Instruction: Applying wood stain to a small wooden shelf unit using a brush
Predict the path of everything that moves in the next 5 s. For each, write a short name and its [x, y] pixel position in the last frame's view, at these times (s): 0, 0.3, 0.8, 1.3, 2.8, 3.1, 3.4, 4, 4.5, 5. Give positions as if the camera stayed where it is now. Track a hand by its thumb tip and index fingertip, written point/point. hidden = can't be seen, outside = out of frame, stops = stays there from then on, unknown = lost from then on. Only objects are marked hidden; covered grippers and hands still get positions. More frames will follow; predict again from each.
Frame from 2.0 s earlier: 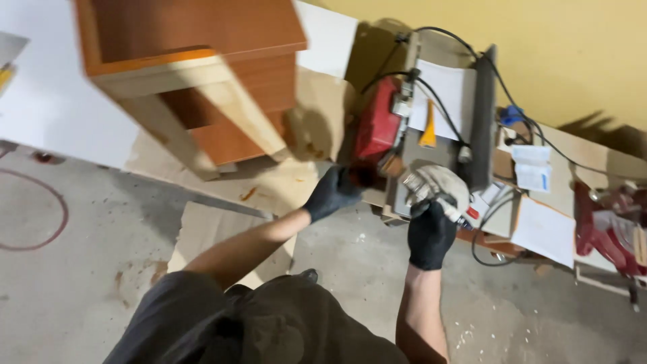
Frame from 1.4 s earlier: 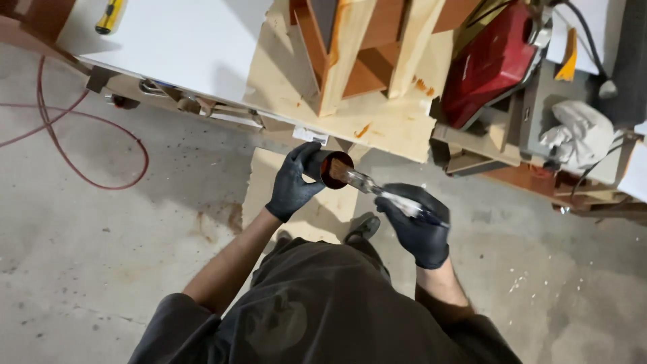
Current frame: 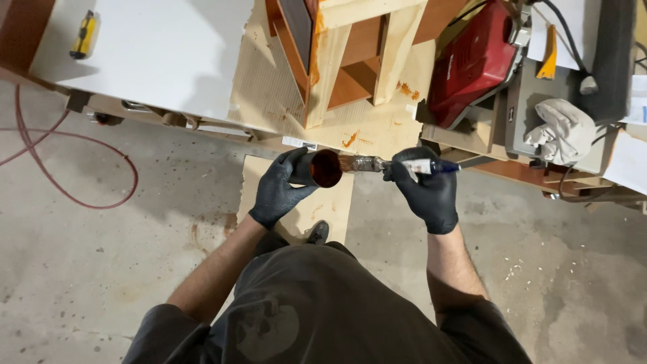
dark cup of wood stain: [318, 169] [317, 158] [294, 145] [275, 140] [276, 134] stops
paintbrush with white and blue handle: [394, 166] [371, 182] [392, 114] [422, 57] [444, 29] [398, 52] [416, 65] [436, 49] [432, 67] [385, 65]
left hand: [318, 186]/[306, 150] [316, 179]/[305, 138] [294, 165]/[282, 128] [281, 160]/[267, 122] [285, 154]/[268, 117] stops
right hand: [382, 164]/[390, 160] [369, 184]/[367, 182] [392, 112]/[404, 118] [407, 53]/[413, 55] [443, 27]/[446, 28] [392, 58]/[395, 57] [418, 71]/[416, 66] [447, 51]/[446, 51] [428, 68]/[418, 65] [378, 77]/[382, 74]

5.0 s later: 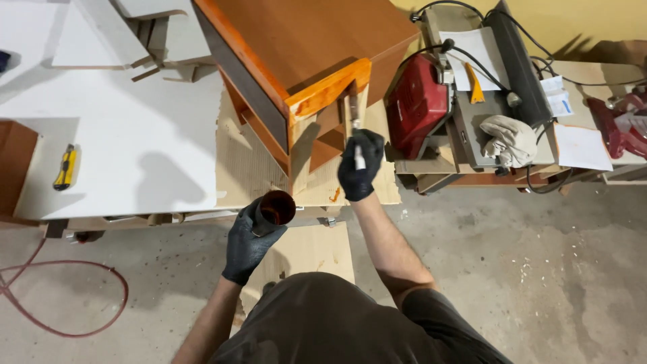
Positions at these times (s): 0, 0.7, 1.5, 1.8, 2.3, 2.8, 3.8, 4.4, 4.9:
dark cup of wood stain: [274, 211] [265, 212] [261, 219] [259, 219] [260, 218] [261, 216] [266, 215] [255, 217] [259, 220]
paintbrush with white and blue handle: [356, 131] [306, 174] [327, 160] [322, 176] [312, 172] [414, 110] [340, 156] [327, 185] [325, 176]
left hand: [289, 229]/[264, 200] [277, 228]/[253, 200] [272, 235]/[251, 206] [271, 237]/[250, 208] [272, 235]/[251, 206] [272, 234]/[250, 203] [278, 230]/[253, 201] [267, 235]/[245, 208] [270, 238]/[247, 209]
right hand: [352, 143]/[355, 139] [323, 162]/[328, 162] [324, 161]/[327, 162] [322, 168]/[324, 169] [320, 160]/[320, 161] [415, 104]/[424, 102] [338, 147]/[339, 145] [333, 180]/[326, 184] [328, 173]/[329, 176]

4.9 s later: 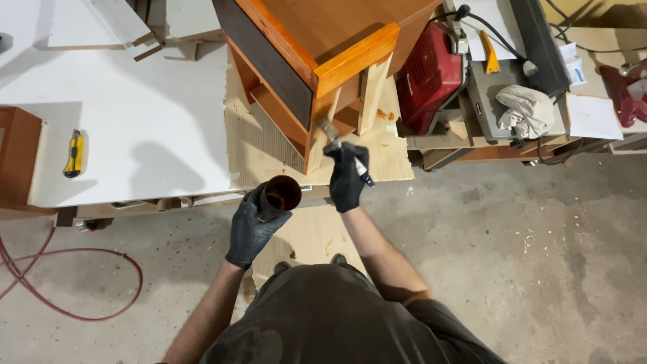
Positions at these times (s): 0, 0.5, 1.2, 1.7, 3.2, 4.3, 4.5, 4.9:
dark cup of wood stain: [280, 197] [282, 198] [279, 199] [269, 200] [252, 212] [260, 207] stops
paintbrush with white and blue handle: [345, 152] [377, 118] [362, 137] [350, 172] [330, 187] [355, 158] [340, 166] [342, 168]
left hand: [292, 215]/[268, 187] [293, 214]/[271, 186] [291, 215]/[268, 186] [280, 215]/[260, 188] [261, 227]/[245, 196] [269, 225]/[251, 194] stops
right hand: [347, 149]/[349, 152] [376, 115]/[379, 115] [363, 132]/[363, 133] [349, 166]/[349, 166] [333, 183]/[333, 182] [357, 157]/[356, 155] [351, 169]/[353, 165] [340, 163]/[342, 161]

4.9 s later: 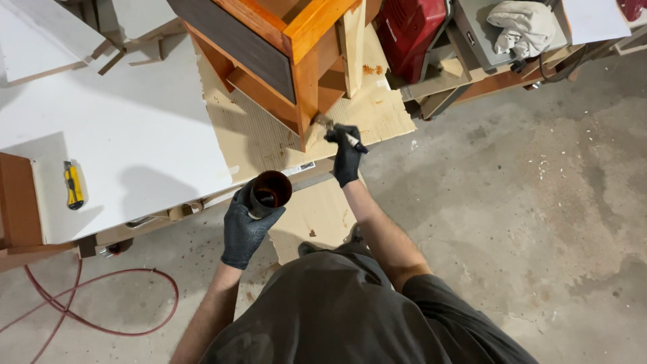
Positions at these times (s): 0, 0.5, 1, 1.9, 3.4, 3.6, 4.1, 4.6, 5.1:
paintbrush with white and blue handle: [341, 133] [334, 157] [345, 144] [331, 141] [332, 154] [329, 153] [336, 160] [328, 156] [323, 163]
right hand: [338, 129]/[339, 127] [332, 154]/[333, 154] [344, 144]/[344, 142] [331, 139]/[331, 138] [330, 149]/[331, 148] [331, 149]/[331, 147] [334, 156]/[334, 155] [324, 155]/[325, 154] [323, 160]/[323, 158]

